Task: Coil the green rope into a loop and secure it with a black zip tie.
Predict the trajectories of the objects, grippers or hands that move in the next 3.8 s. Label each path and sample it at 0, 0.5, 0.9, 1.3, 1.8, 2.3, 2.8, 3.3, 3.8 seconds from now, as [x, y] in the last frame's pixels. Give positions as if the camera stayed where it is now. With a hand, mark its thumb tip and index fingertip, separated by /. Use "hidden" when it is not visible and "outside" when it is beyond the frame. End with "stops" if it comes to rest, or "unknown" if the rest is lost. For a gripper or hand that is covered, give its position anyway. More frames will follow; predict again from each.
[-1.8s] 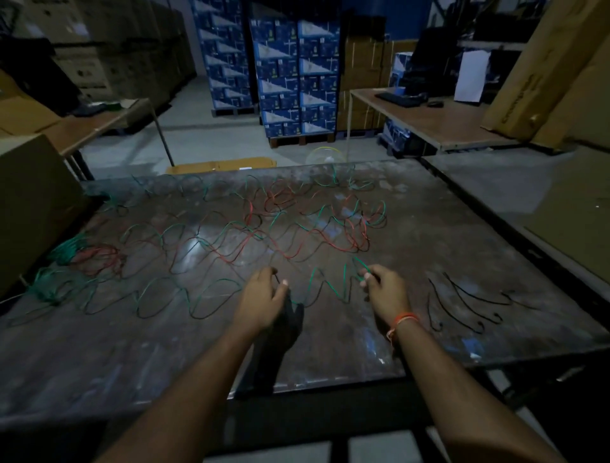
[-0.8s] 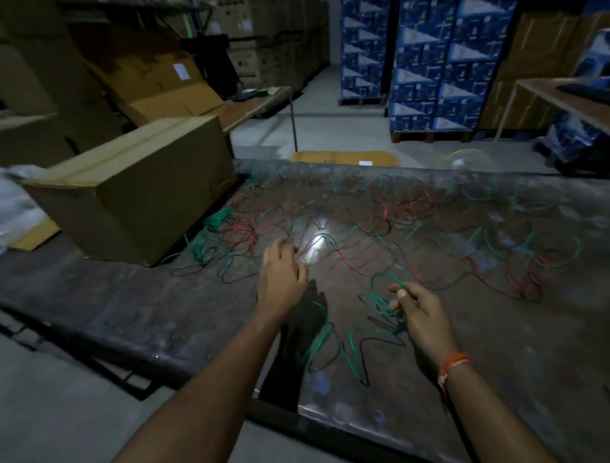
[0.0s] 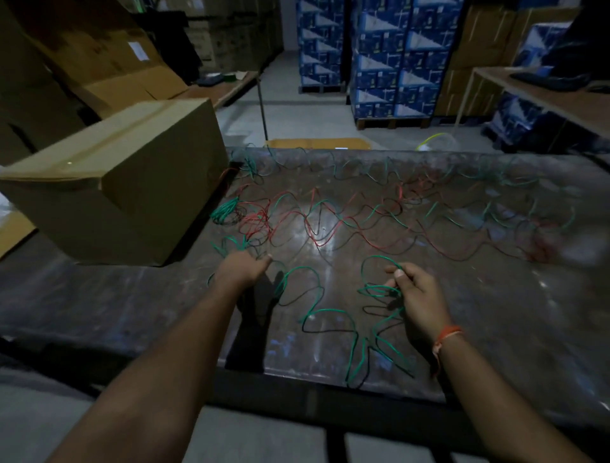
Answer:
green rope: [324, 311] [390, 349] [477, 425] [512, 402] [512, 351] [473, 379] [498, 395] [508, 385] [505, 399]
left hand: [270, 256]/[248, 271] [361, 325]/[336, 337] [449, 375]/[425, 384] [525, 389]/[519, 396] [459, 322]/[489, 333] [422, 312]/[441, 307] [498, 361]/[520, 374] [511, 381]/[541, 403] [514, 391]/[537, 405]
right hand: [397, 272]/[385, 272] [479, 317]/[464, 319] [558, 348]/[543, 356] [579, 348]/[559, 358] [528, 364]/[517, 376] [539, 433]/[535, 434] [587, 418]/[584, 421] [549, 381]/[549, 375] [530, 377]/[527, 396]

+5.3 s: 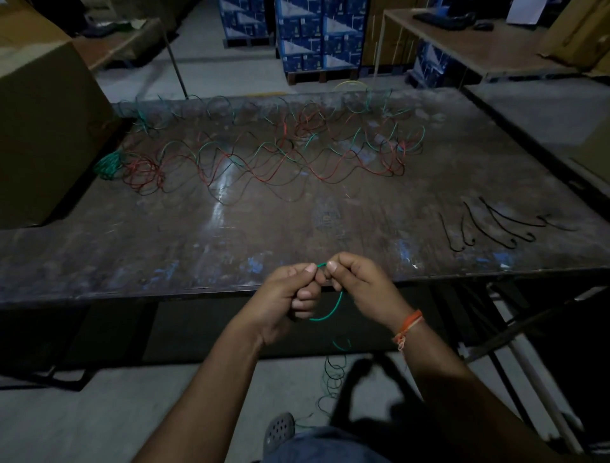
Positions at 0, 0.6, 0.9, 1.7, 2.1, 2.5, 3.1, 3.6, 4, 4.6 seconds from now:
green rope: [322, 288] [278, 262] [285, 284] [319, 285] [318, 280] [304, 258] [276, 244] [302, 231] [298, 225] [288, 229]
left hand: [318, 266]/[322, 279] [253, 250]/[259, 242] [273, 251]/[286, 250] [308, 265]/[318, 277] [306, 259]/[316, 271] [293, 234]/[296, 244] [251, 225]/[257, 233] [278, 211]/[292, 226] [272, 208]/[288, 223] [269, 211]/[286, 225]
right hand: [328, 262]/[324, 278] [344, 324]/[343, 322] [327, 310]/[321, 309] [325, 256]/[322, 259] [326, 253]/[330, 276] [314, 234]/[313, 256] [337, 307]/[336, 311] [377, 197]/[370, 194] [398, 154]/[384, 153] [358, 287]/[353, 282]

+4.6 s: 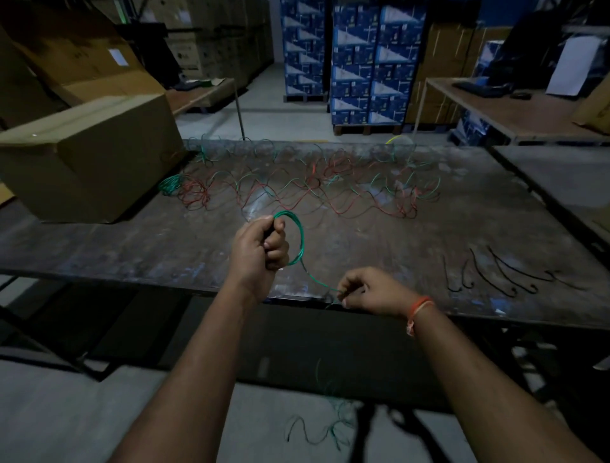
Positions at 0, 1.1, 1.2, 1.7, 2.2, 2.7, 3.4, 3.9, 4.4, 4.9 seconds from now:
green rope: [288, 239] [265, 234] [268, 234] [267, 232] [321, 229] [356, 229] [339, 229] [291, 229] [288, 237] [295, 237]
left hand: [272, 220]/[281, 231] [265, 213]/[276, 218] [271, 216]/[282, 222] [266, 214]/[277, 230] [307, 206]/[308, 219] [341, 215]/[347, 220] [326, 214]/[327, 219] [276, 217]/[275, 218] [276, 223]/[283, 226] [297, 224]/[302, 233]
right hand: [345, 301]/[341, 295] [285, 249]/[281, 245] [278, 237]/[275, 232] [281, 216]/[276, 208] [328, 216]/[324, 224] [362, 207]/[371, 220] [343, 204]/[351, 221] [337, 261]/[336, 255] [336, 257]/[332, 255] [305, 237]/[298, 232]

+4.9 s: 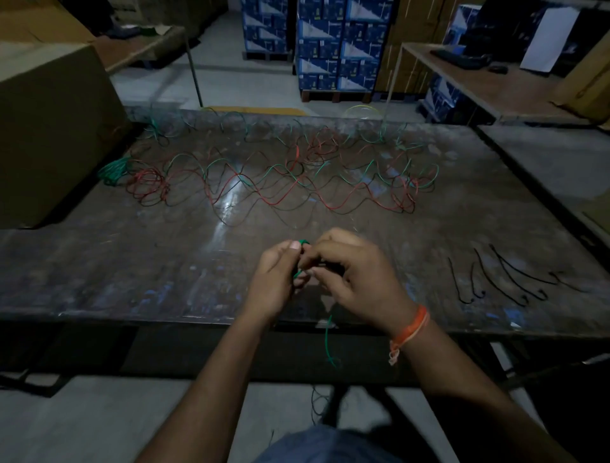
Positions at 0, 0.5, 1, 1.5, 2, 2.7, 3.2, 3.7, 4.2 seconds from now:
green rope: [300, 265] [319, 267] [328, 265] [333, 266] [333, 266] [277, 256] [305, 262] [315, 266] [289, 279]
left hand: [299, 243]/[308, 259] [303, 242]/[313, 262] [310, 242]/[315, 254] [318, 243]/[327, 258] [315, 239]/[317, 258] [253, 237]/[262, 246] [300, 240]/[310, 260] [305, 246]/[315, 271] [272, 252]/[273, 271]
right hand: [315, 268]/[306, 262] [325, 243]/[319, 246] [341, 238]/[333, 259] [343, 239]/[346, 257] [345, 235]/[337, 260] [345, 302]/[345, 305] [318, 267]/[311, 258] [327, 240]/[327, 231] [301, 253]/[299, 277]

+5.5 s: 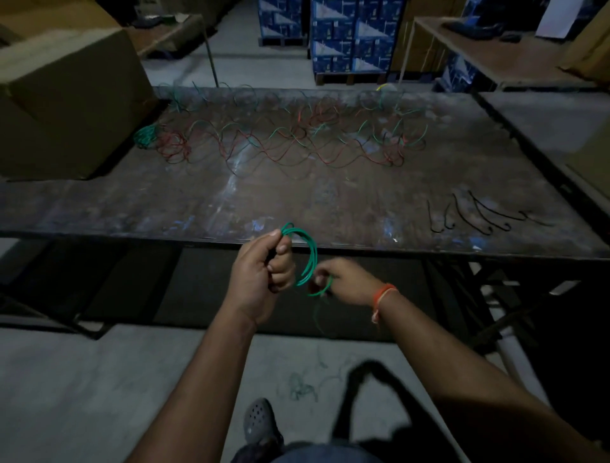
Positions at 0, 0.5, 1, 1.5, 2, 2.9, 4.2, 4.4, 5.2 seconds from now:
green rope: [300, 256] [301, 251] [297, 233] [255, 190] [263, 174] [284, 167] [281, 185] [268, 190] [250, 208]
left hand: [278, 233]/[279, 250] [281, 230]/[283, 248] [282, 207]/[279, 222] [237, 169]/[239, 175] [247, 160]/[252, 161] [284, 153]/[294, 165] [273, 171]/[281, 180] [260, 174]/[268, 183] [235, 184]/[235, 197]
right hand: [324, 282]/[320, 293] [357, 282]/[344, 272] [313, 232]/[304, 226] [294, 227]/[287, 228] [316, 211]/[313, 212] [313, 173]/[307, 166] [289, 165]/[293, 165] [274, 170]/[279, 171] [260, 192]/[262, 193]

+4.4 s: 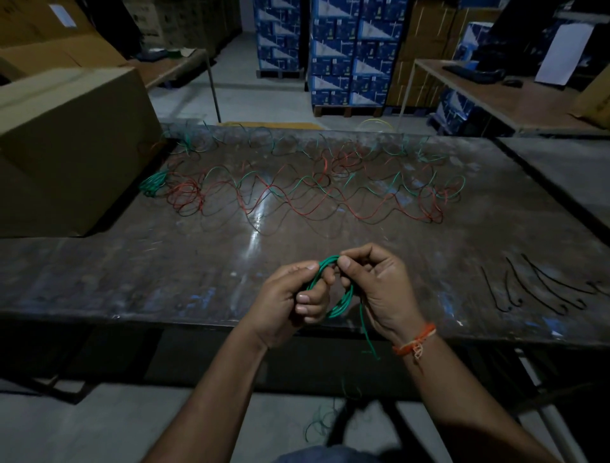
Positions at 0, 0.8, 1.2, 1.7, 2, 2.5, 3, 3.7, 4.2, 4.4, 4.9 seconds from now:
green rope: [332, 286] [305, 306] [284, 288] [252, 285] [260, 294] [289, 295] [309, 309] [326, 310] [327, 299] [308, 282] [267, 268]
left hand: [321, 265]/[334, 279] [287, 275]/[288, 294] [260, 263]/[261, 276] [228, 268]/[232, 271] [242, 272]/[260, 270] [285, 280]/[306, 284] [299, 289]/[307, 314] [307, 281]/[306, 310] [305, 265]/[308, 290] [281, 257]/[288, 272] [239, 248]/[247, 256]
right hand: [339, 260]/[343, 259] [314, 281]/[318, 284] [324, 304]/[325, 304] [335, 336]/[335, 339] [299, 355]/[291, 346] [331, 314]/[325, 311] [338, 300]/[337, 298] [339, 284]/[322, 283] [343, 272]/[333, 294] [348, 294]/[340, 301] [349, 320]/[347, 327]

